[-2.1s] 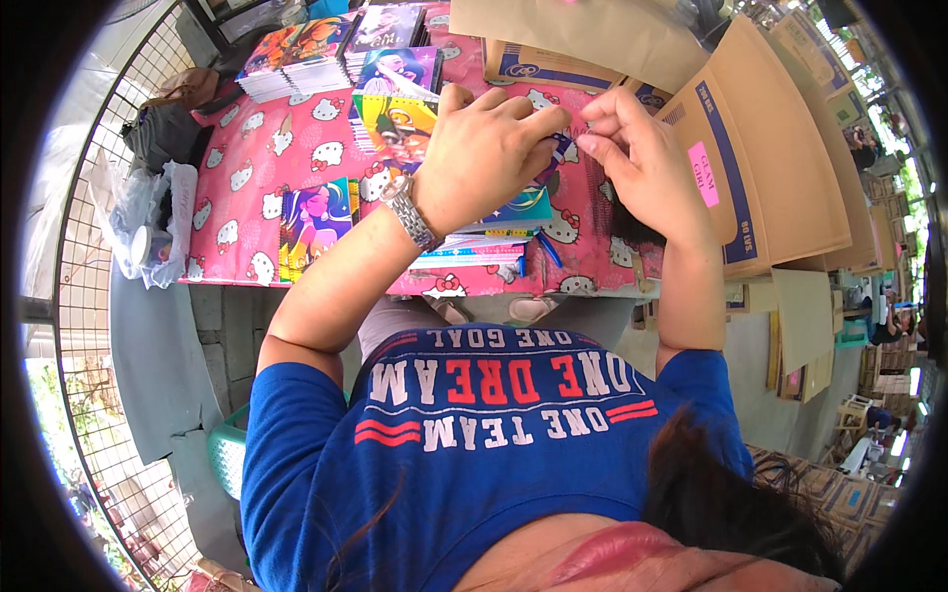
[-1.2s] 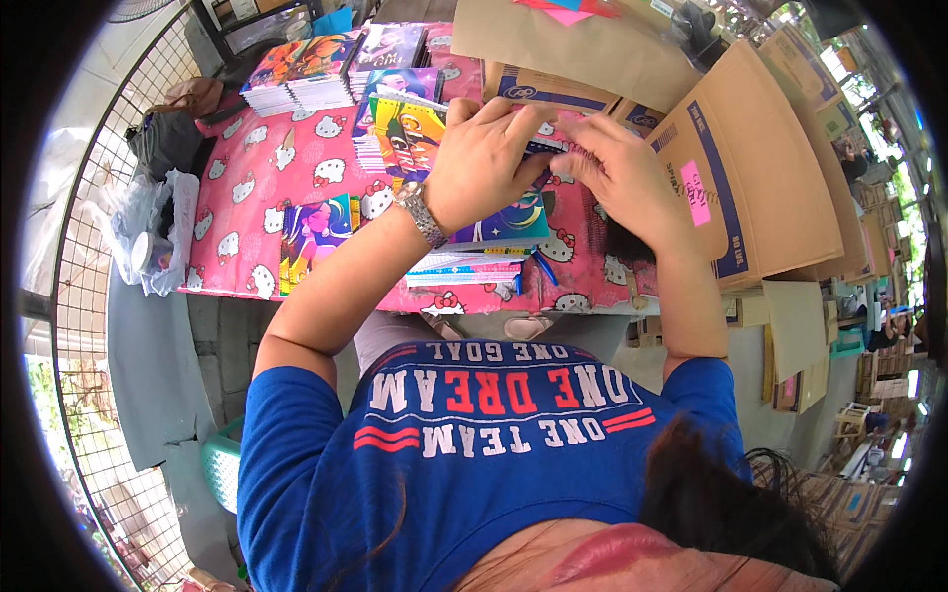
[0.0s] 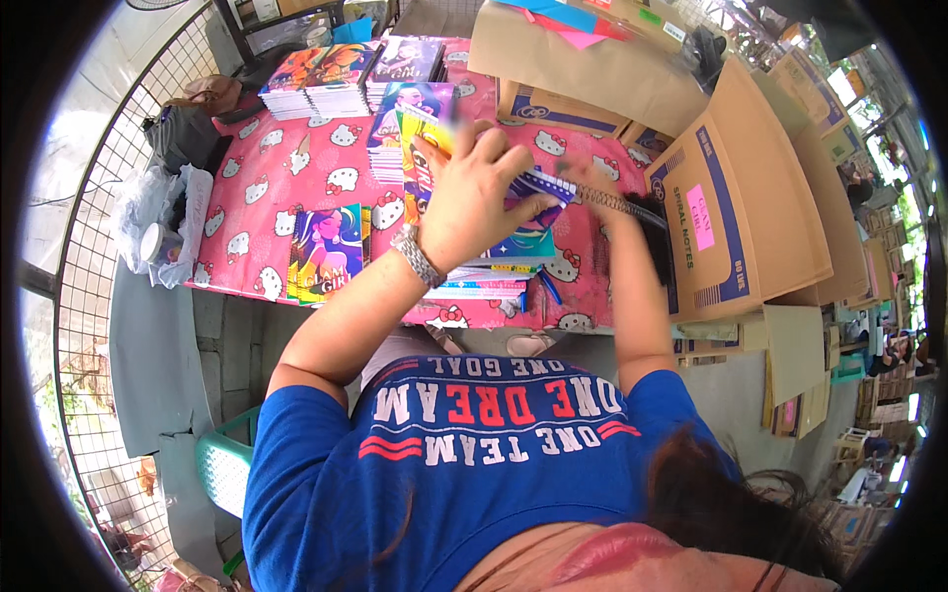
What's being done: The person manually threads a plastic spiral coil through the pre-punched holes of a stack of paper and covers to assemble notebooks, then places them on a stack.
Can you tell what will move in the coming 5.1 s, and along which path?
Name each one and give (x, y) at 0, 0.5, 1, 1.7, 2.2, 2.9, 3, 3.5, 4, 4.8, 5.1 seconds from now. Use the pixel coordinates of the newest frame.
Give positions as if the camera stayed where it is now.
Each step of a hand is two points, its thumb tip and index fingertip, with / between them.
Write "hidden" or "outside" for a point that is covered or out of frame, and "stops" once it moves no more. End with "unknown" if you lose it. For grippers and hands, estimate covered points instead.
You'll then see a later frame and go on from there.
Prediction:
colorful Glam Girl notebook: (467, 178) (495, 183) (499, 185) (503, 195) (504, 193) (498, 198) (505, 196) (507, 198) (510, 197) (502, 146) (505, 143)
olive green rubber pad: hidden (592, 170) (615, 169) (604, 158) (570, 149) (536, 139) (546, 128) (556, 121) (525, 121) (557, 225) (557, 225)
black spiral coil: (615, 203) (616, 222) (632, 245) (626, 218) (609, 216) (582, 197) (577, 179) (576, 188) (560, 168) (521, 103) (514, 101)
left hand: (542, 202)/(526, 165) (559, 210)/(544, 170) (565, 209)/(548, 164) (530, 184)/(512, 149) (526, 188)/(505, 146) (478, 161)/(458, 132) (486, 159)/(465, 131) (498, 164)/(481, 131) (495, 156)/(479, 131) (481, 121)/(467, 107) (475, 120)/(455, 116)
right hand: (564, 168)/(554, 156) (608, 184)/(563, 164) (656, 167)/(586, 144) (643, 159)/(579, 145) (584, 153)/(543, 148) (541, 136)/(507, 139) (577, 119)/(515, 110) (564, 114)/(508, 116) (525, 113)/(493, 120) (545, 289)/(566, 265) (532, 296)/(547, 269)

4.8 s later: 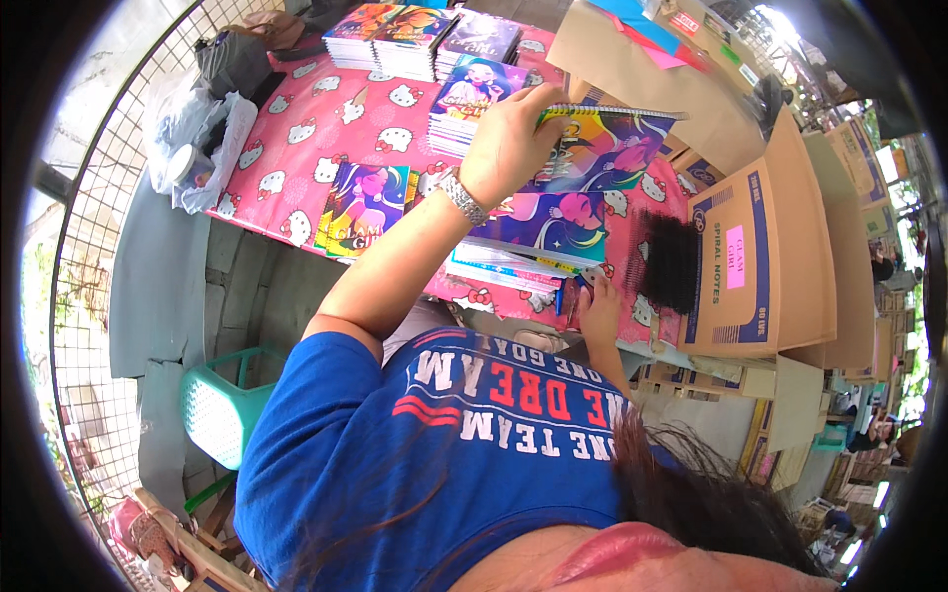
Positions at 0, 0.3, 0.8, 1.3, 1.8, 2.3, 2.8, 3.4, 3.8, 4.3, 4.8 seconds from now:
colorful Glam Girl notebook: (592, 148) (591, 144) (606, 152) (565, 121) (401, 197) stops
Glam Girl notebook with blue back: (533, 219) (533, 219) (533, 219) (533, 219) (533, 219) (557, 209) (568, 208) (565, 204) (576, 203) (560, 196) (541, 195)
blue-handled pliers: (567, 296) (570, 289) (612, 183) (619, 233) (575, 297) stops
black spiral coil: (615, 111) (606, 107) (617, 123) (584, 108) hidden hidden hidden hidden hidden hidden hidden
black spiral coil: hidden hidden hidden hidden hidden hidden hidden (643, 243) (623, 233) (619, 236) (632, 226)
left hand: (572, 117)/(561, 100) (565, 115)/(543, 104) (559, 134)/(548, 132) (510, 101)/(519, 78) (420, 146)/(429, 132) (556, 172)/(564, 162) (582, 245)/(593, 207) (562, 254)/(571, 237) (564, 244)/(573, 233) (566, 234)/(575, 217) (569, 234)/(581, 209)
right hand: (573, 293)/(598, 274) (559, 297)/(580, 274) (574, 219)/(604, 164) (594, 246)/(609, 177) (581, 280)/(597, 261) (638, 251)/(645, 249) (643, 243)/(638, 232) (666, 208)/(657, 198) (627, 221)/(623, 212) (642, 212)/(623, 213) (618, 232)/(607, 226)

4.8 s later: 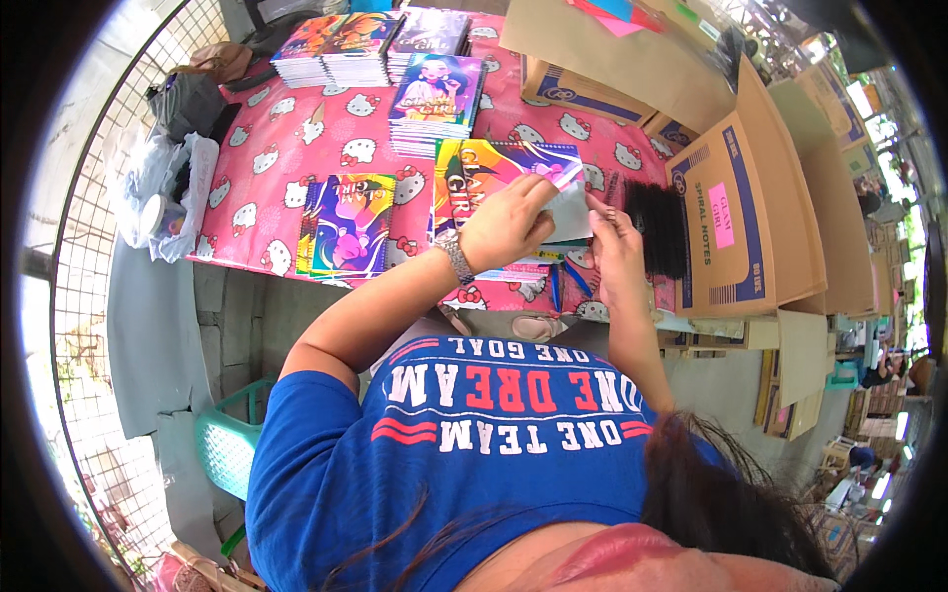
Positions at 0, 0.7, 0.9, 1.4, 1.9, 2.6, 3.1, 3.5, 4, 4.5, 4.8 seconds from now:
Glam Girl notebook with blue back: (507, 189) (545, 162) (624, 166) (606, 169) (598, 169) (588, 169) (623, 180) (589, 179) (590, 186) (550, 174) (537, 174)
olive green rubber pad: hidden hidden hidden hidden hidden hidden hidden hidden (628, 182) (668, 174) (648, 172)
black spiral coil: (609, 200) (619, 206) (624, 222) (619, 184) (633, 163) (640, 170) (659, 220) (633, 229) (637, 232) (669, 251) (669, 240)
left hand: (545, 220)/(554, 193) (514, 87)/(514, 90) (535, 119)/(556, 94) (577, 160)/(579, 141) (575, 166)/(585, 145) (593, 166)/(590, 142) (590, 172)/(612, 155) (561, 187)/(562, 154) (583, 204)/(583, 165) (591, 206)/(589, 159) (595, 208)/(582, 158)
right hand: (595, 209)/(583, 204) (574, 242)/(563, 207) (586, 260)/(593, 210) (626, 183)/(610, 147) (631, 168)/(619, 149) (631, 174)/(626, 154) (619, 154)/(610, 156) (564, 235)/(575, 209) (671, 195)/(618, 172) (679, 182)/(625, 159) (675, 176)/(616, 163)

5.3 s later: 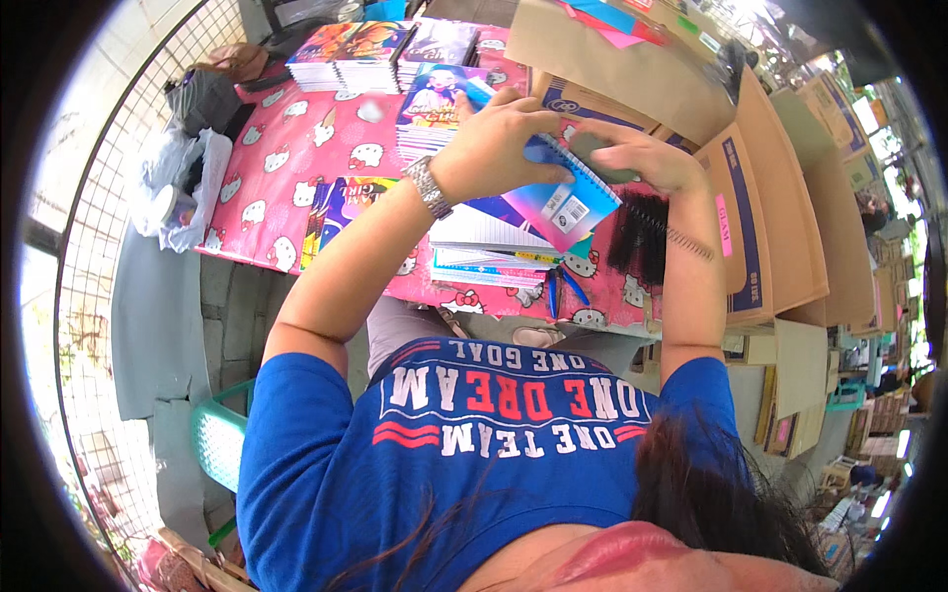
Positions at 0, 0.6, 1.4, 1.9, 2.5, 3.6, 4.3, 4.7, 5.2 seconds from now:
Glam Girl notebook with blue back: (541, 181) (534, 185) (529, 177) (540, 176) (555, 153) (559, 150) (459, 167) (474, 190) (460, 187)
olive green rubber pad: (600, 154) (609, 135) (545, 115) (559, 93) hidden hidden hidden hidden hidden
blue-handled pliers: (561, 287) (561, 287) (561, 287) (561, 287) (561, 287) (517, 159) (613, 233) (512, 283) (478, 279)
black spiral coil: (640, 215) (626, 203) (589, 178) (582, 157) (564, 109) (563, 116) (497, 168) (494, 221) (499, 216)
left hand: (560, 181)/(550, 136) (548, 179)/(528, 133) (490, 136)/(487, 101) (505, 135)/(493, 104) (496, 112)/(488, 97) (496, 123)/(495, 115) (530, 81)/(540, 65) (474, 158)/(464, 136) (443, 245)/(452, 268)
right hand: (625, 147)/(583, 143) (602, 124)/(561, 132) (553, 100)/(516, 95) (550, 91)/(513, 94) (589, 140)/(588, 136) (519, 208)/(542, 141) (610, 265)/(596, 200) (520, 298)/(523, 267) (490, 289)/(495, 260)

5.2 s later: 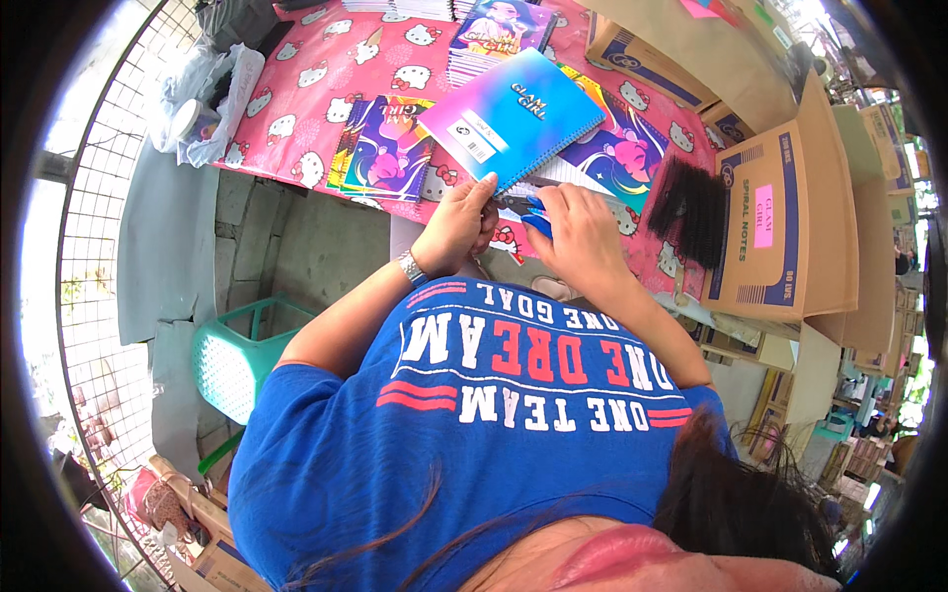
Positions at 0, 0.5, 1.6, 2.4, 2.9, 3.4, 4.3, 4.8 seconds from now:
Glam Girl notebook with blue back: (512, 118) (513, 121) (398, 134) stops
colorful Glam Girl notebook: (607, 148) (607, 148) (607, 148) (607, 148) (595, 136) (584, 132) (605, 105) (575, 98)
blue-handled pliers: (529, 213) (527, 216) (537, 256) (618, 230) (612, 234) stops
left hand: (489, 174)/(495, 199) (493, 175)/(493, 197) (335, 153)/(332, 146) (477, 72)/(478, 69) (510, 126)/(507, 96) (513, 129)/(492, 92) (498, 100)/(482, 67) (520, 96)/(504, 73)
right hand: (533, 228)/(544, 198) (526, 230)/(537, 203) (527, 271)/(534, 254) (614, 224)/(633, 213) (628, 167)/(636, 172) (625, 172)/(644, 163) (647, 141)/(669, 119) (594, 142)/(610, 120)

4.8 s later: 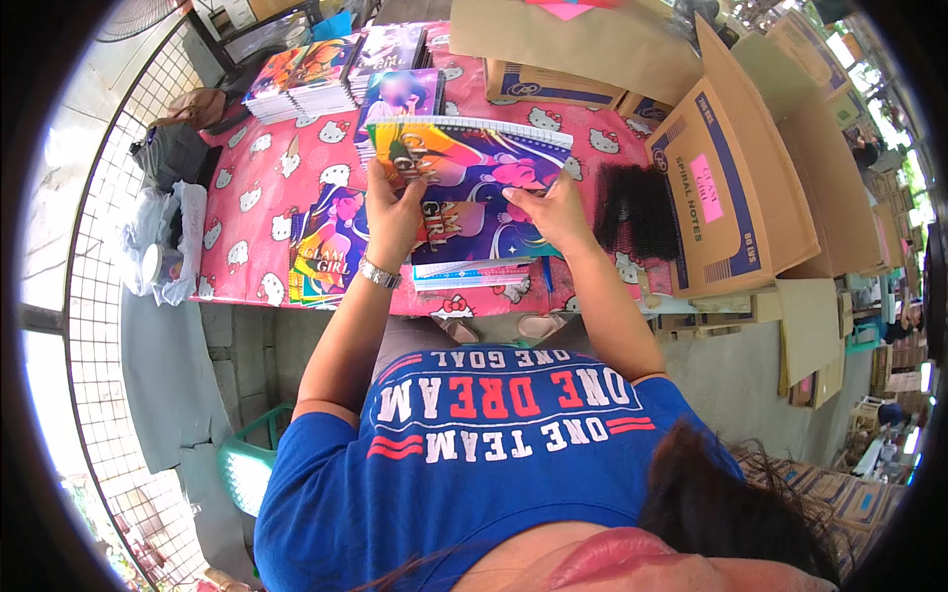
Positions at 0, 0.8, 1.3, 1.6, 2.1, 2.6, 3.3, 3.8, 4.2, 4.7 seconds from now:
colorful Glam Girl notebook: (467, 160) (445, 151) (445, 163) (446, 165) (436, 172) (435, 173) (462, 161) (449, 192) (481, 180) (478, 183)
olive green rubber pad: hidden (563, 194) (563, 194) (563, 194) (563, 194) (563, 194) (558, 167) (556, 158) (607, 160) (595, 167)
black spiral coil: hidden (603, 180) (594, 166) (583, 173) (577, 178) (578, 177) (636, 210) (599, 215) (641, 211) (621, 225)
left hand: (421, 175)/(400, 158) (530, 151)/(533, 136) (541, 173)/(537, 158) (537, 180)/(532, 163) (534, 181)/(528, 164) (536, 184)/(535, 161) (549, 192)/(553, 175) (516, 192)/(495, 169) (540, 198)/(513, 165) (535, 198)/(519, 161)
right hand: (503, 193)/(512, 164) (598, 187)/(605, 187) (582, 166)/(567, 145) (570, 168)/(562, 158) (569, 188)/(562, 177) (566, 195)/(556, 171) (553, 176)/(553, 166) (548, 171)/(552, 161) (635, 173)/(567, 164) (604, 176)/(557, 162)

